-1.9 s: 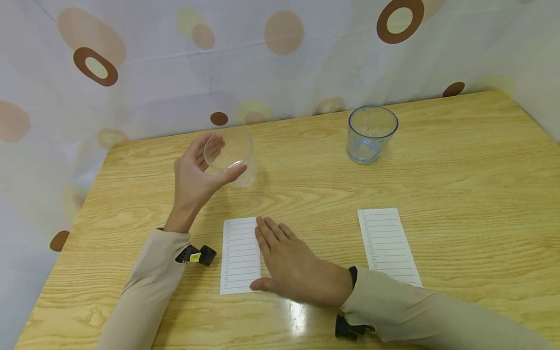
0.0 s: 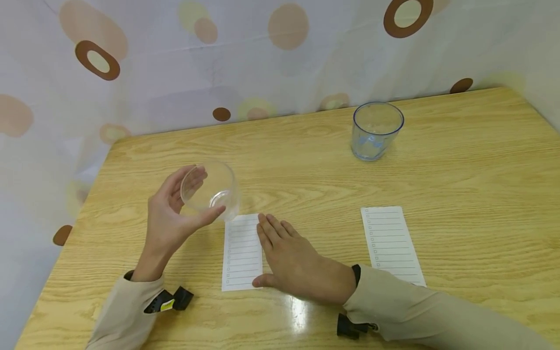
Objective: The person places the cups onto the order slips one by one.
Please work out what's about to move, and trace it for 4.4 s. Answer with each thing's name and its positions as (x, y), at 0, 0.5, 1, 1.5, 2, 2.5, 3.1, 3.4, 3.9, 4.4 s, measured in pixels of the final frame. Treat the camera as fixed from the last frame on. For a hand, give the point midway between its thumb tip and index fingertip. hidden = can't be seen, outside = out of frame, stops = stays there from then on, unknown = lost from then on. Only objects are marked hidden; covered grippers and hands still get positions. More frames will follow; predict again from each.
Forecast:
clear plastic cup: (211, 191) (213, 207) (222, 225) (226, 235) (228, 241) stops
left hand: (220, 187) (220, 205) (229, 221) (234, 234) (235, 239) unknown

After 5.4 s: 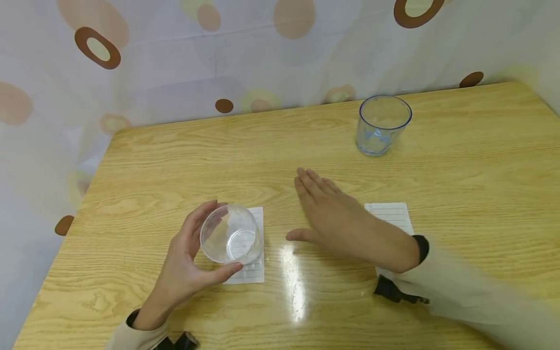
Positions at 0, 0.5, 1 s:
left hand: (237, 231) (251, 217) (325, 239)
right hand: (297, 205) (386, 130) (396, 123)

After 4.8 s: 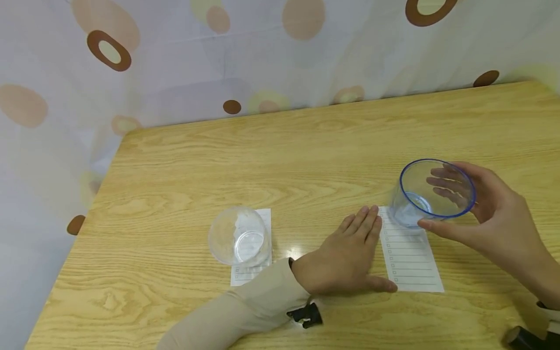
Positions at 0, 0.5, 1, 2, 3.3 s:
blue-rimmed transparent cup: (431, 193) (430, 214) (429, 230) (430, 234) (430, 235)
right hand: (437, 197) (437, 217) (435, 231) (434, 237) (434, 240)

